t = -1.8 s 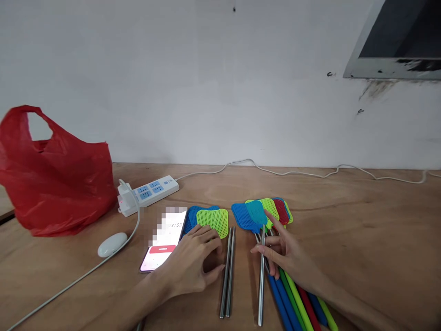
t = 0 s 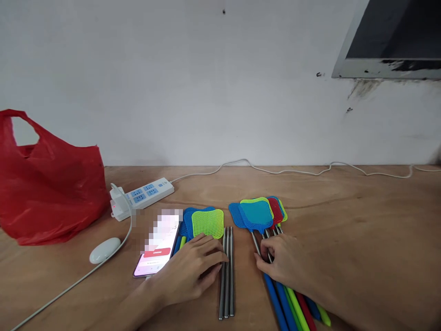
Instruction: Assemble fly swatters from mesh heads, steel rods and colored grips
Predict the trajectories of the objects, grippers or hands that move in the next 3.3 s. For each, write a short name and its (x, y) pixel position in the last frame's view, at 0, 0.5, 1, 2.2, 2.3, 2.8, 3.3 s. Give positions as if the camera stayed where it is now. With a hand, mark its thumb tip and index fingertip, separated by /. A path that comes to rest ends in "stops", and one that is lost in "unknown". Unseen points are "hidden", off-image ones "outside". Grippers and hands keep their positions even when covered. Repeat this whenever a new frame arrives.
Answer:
fly swatter with light blue head and blue grip: (271, 263) (272, 255) (272, 237) (261, 238) (259, 240) (250, 241) (240, 239)
left hand: (219, 265)/(231, 267) (218, 264)/(227, 268) (217, 264)/(227, 269) (221, 252)/(225, 259) (223, 252)/(225, 260) (228, 260)/(224, 272) (222, 254)/(216, 264)
right hand: (258, 252)/(268, 264) (256, 245)/(269, 259) (264, 221)/(262, 236) (267, 221)/(261, 224) (268, 223)/(264, 225) (268, 230)/(261, 229) (295, 211)/(295, 197)

